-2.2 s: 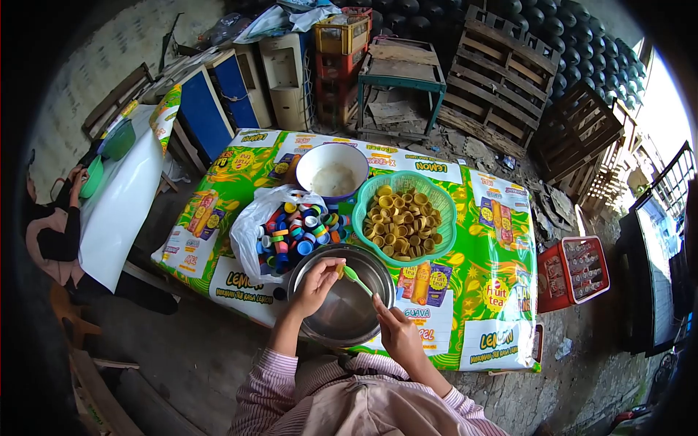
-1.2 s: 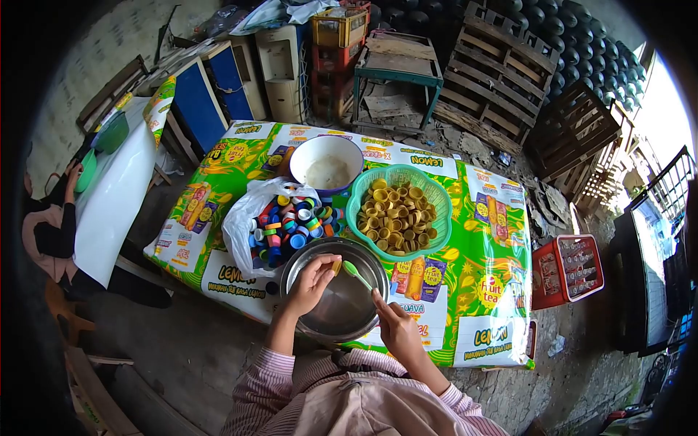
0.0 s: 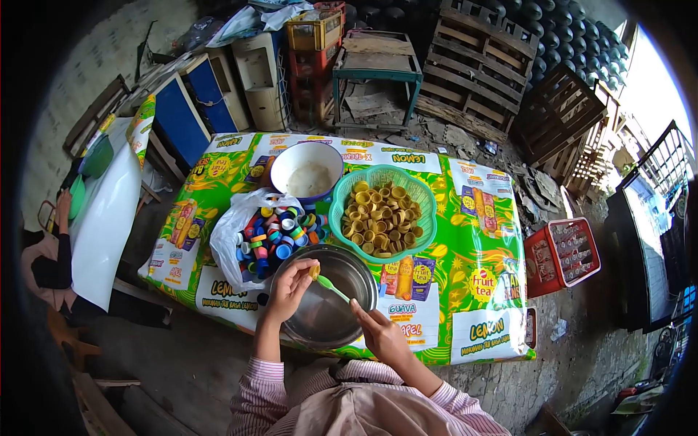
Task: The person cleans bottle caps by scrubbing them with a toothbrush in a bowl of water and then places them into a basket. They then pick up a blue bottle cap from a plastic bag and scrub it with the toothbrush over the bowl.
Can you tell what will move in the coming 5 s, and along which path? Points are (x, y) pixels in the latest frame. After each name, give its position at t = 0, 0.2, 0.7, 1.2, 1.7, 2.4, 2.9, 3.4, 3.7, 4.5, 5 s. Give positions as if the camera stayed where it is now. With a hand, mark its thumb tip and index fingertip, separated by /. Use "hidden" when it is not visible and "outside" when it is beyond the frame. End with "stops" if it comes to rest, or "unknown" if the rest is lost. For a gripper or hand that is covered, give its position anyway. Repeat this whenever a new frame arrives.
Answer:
green toothbrush: (336, 291) (337, 284) (352, 299) (364, 292) (356, 299) (434, 297) (448, 278) (384, 266) (391, 266) (263, 222) (398, 253)
gold bottle cap: (314, 270) (315, 275) (311, 282) (314, 295) (326, 304) hidden hidden hidden hidden hidden hidden
dark blue bottle cap: (263, 299) (263, 299) (263, 299) (263, 299) (263, 299) (263, 299) (263, 299) (264, 296) (264, 296) (225, 269) (243, 273)
left hand: (311, 278)/(315, 262) (312, 279)/(317, 264) (311, 290)/(314, 271) (314, 300)/(313, 284) (327, 313)/(327, 300) (373, 251)/(356, 220) (276, 316)/(269, 309) (263, 311)/(260, 292) (261, 306)/(260, 286) (229, 276)/(224, 273) (251, 271)/(246, 272)
right hand: (363, 326)/(353, 298) (364, 322)/(352, 294) (384, 332)/(370, 304) (392, 330)/(381, 302) (384, 323)/(376, 300) (439, 328)/(446, 305) (421, 294)/(434, 293) (376, 293)/(385, 274) (380, 289)/(388, 277) (256, 260)/(264, 236) (381, 265)/(401, 251)

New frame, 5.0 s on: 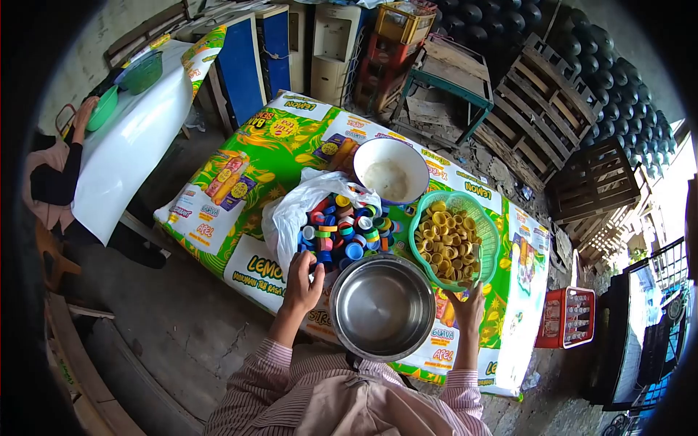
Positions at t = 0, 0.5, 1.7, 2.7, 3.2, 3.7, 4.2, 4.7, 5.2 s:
green toothbrush: (464, 284) (488, 305) (462, 306) (463, 311) (479, 320) (481, 320) (479, 320) (493, 332) (492, 333)
steel bowl: (383, 307) (383, 307) (383, 307) (389, 313) (409, 320) stops
green basket of gold caps: (454, 240) (475, 258) stops
dark blue bottle cap: (312, 267) (310, 304) (257, 225) (324, 278) (342, 293) (334, 300) (338, 303) (415, 321) (413, 319)
left hand: (322, 266)/(313, 265) (324, 301)/(312, 302) (278, 226)/(263, 210) (337, 288)/(331, 267) (346, 300)/(352, 288) (335, 307)/(341, 284) (340, 311)/(339, 294) (408, 327)/(428, 301) (405, 324)/(427, 296)
right hand: (445, 292)/(466, 284) (463, 309)/(483, 298) (433, 329)/(456, 320) (436, 329)/(449, 324) (454, 336)/(464, 332) (452, 337)/(466, 332) (460, 338)/(466, 340) (470, 347)/(480, 349) (468, 354)/(478, 359)

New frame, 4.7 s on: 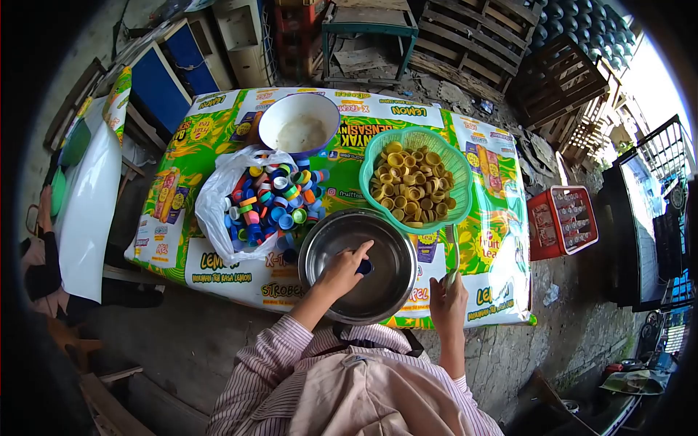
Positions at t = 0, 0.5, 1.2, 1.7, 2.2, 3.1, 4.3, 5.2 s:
green toothbrush: (455, 256) (453, 259) (377, 272) (368, 269) (378, 266) (386, 259) (369, 266) (369, 268)
dark blue bottle cap: (363, 267) (361, 265) (363, 257) (355, 264) (353, 260) (357, 253) (348, 258) (346, 263)
left hand: (361, 275)/(371, 241) (357, 273)/(368, 235) (365, 268)/(346, 226) (358, 274)/(335, 233) (356, 270)/(334, 230) (350, 254)/(358, 247) (350, 236)/(353, 254) (356, 246)/(346, 275)
right hand: (432, 281)/(444, 280) (432, 289)/(445, 293) (394, 303)/(391, 276) (385, 300)/(381, 273) (388, 302)/(388, 274) (396, 292)/(397, 265) (399, 298)/(381, 268) (402, 301)/(382, 273)

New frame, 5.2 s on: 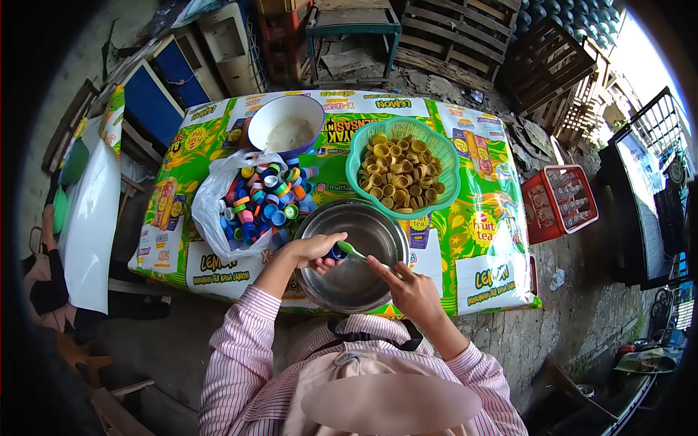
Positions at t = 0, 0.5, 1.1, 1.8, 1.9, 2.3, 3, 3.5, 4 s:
green toothbrush: (358, 254) (371, 245) (362, 251) (378, 249) (386, 248) (384, 256) (395, 253) (388, 256) (392, 259)
dark blue bottle cap: (337, 252) (352, 237) (341, 249) (344, 236) (342, 231) (349, 241) (350, 244) (343, 259) (322, 179)
left hand: (345, 234)/(337, 264) (345, 231)/(359, 227) (339, 231)/(348, 243) (350, 242)/(348, 225) (347, 237)/(344, 217) (352, 253)/(348, 209) (346, 249)/(349, 223) (343, 265)/(347, 249) (310, 177)/(315, 166)
right hand: (395, 286)/(370, 257) (385, 283)/(384, 250) (399, 279)/(375, 252) (386, 287)/(386, 257) (398, 283)/(397, 253) (401, 289)/(397, 264) stops

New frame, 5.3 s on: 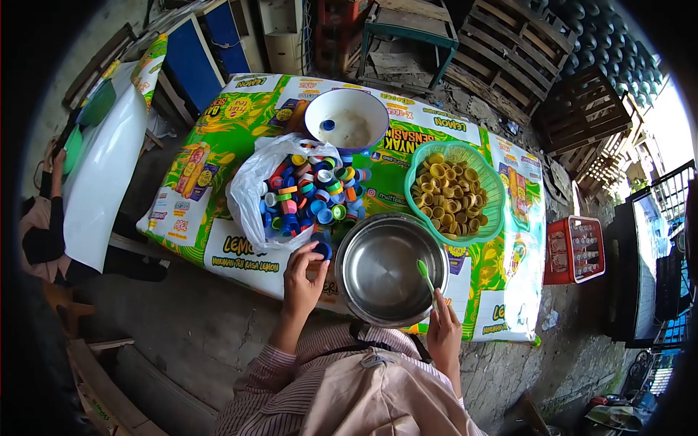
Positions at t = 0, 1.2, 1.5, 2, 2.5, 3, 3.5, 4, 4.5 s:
green toothbrush: (430, 283) (435, 282) (426, 282) (414, 277) (415, 277) (417, 275) (419, 274) (413, 278) (423, 275)
dark blue bottle cap: (322, 251) (392, 265) (395, 265) (401, 271) stops
left hand: (323, 261)/(318, 254) (386, 274)/(392, 222) (392, 274)/(380, 221) (397, 279)/(370, 224) (401, 273)/(399, 260) (388, 263)/(395, 265) stops
right hand: (434, 312)/(437, 290) (442, 312)/(447, 291) (434, 314)/(437, 290) (419, 312)/(425, 286) (419, 310)/(427, 285) (418, 311)/(426, 284) (422, 307)/(429, 282) stops

